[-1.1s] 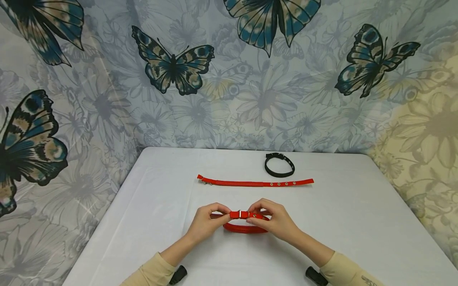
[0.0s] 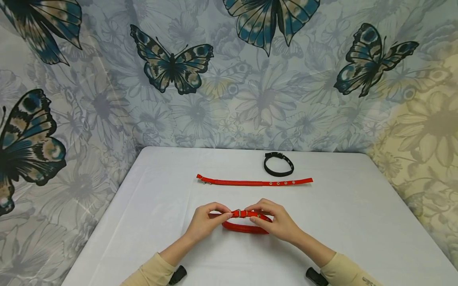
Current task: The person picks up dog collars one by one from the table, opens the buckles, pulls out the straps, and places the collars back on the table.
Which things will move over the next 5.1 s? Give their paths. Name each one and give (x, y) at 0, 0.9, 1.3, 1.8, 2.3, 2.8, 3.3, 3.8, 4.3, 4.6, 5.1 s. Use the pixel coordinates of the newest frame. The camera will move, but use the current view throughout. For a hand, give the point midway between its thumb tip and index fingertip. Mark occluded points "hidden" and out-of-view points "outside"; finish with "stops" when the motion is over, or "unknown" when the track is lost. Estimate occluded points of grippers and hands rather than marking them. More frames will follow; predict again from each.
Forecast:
red dog collar: (245, 230) (245, 230) (244, 229) (245, 229) (244, 229) (244, 228) (244, 229) (244, 229) (244, 229) (246, 228) (246, 205)
left hand: (237, 215) (237, 216) (236, 215) (235, 215) (235, 215) (236, 215) (235, 215) (232, 214) (230, 210) (225, 206) (213, 194)
right hand: (254, 217) (253, 217) (254, 216) (255, 217) (256, 217) (254, 217) (254, 217) (257, 215) (264, 211) (279, 200) (298, 185)

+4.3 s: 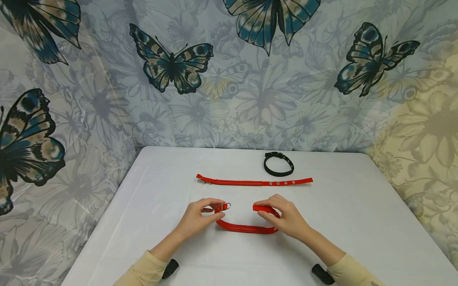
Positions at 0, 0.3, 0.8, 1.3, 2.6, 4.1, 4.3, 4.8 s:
red dog collar: (244, 229) (245, 228) (246, 205) (248, 198) (250, 199) stops
left hand: (230, 210) (225, 207) (213, 194) (211, 193) (203, 198) (254, 184) (266, 177) (272, 169)
right hand: (264, 211) (279, 200) (298, 185) (307, 184) (314, 202) (304, 183) (304, 178) (305, 173)

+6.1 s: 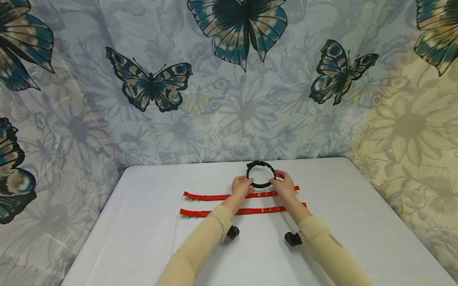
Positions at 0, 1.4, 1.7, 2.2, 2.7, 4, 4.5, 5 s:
black dog collar: (261, 186) (237, 228) (236, 236) (233, 244) stops
left hand: (256, 178) (231, 224) (228, 232) (224, 242) (225, 244) (224, 242) stops
right hand: (280, 175) (257, 214) (255, 226) (253, 237) (255, 243) (257, 236) stops

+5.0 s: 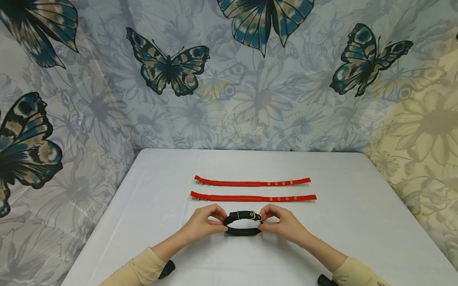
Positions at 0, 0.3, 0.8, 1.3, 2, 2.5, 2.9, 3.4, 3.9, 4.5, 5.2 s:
left hand: (233, 225) (233, 225) (234, 223) (239, 221) (239, 223) (243, 221) (248, 221) (249, 223) (246, 224) (243, 222) (242, 223)
right hand: (266, 224) (265, 222) (265, 222) (265, 221) (258, 219) (258, 220) (258, 221) (251, 224) (252, 223) (254, 218) (256, 220)

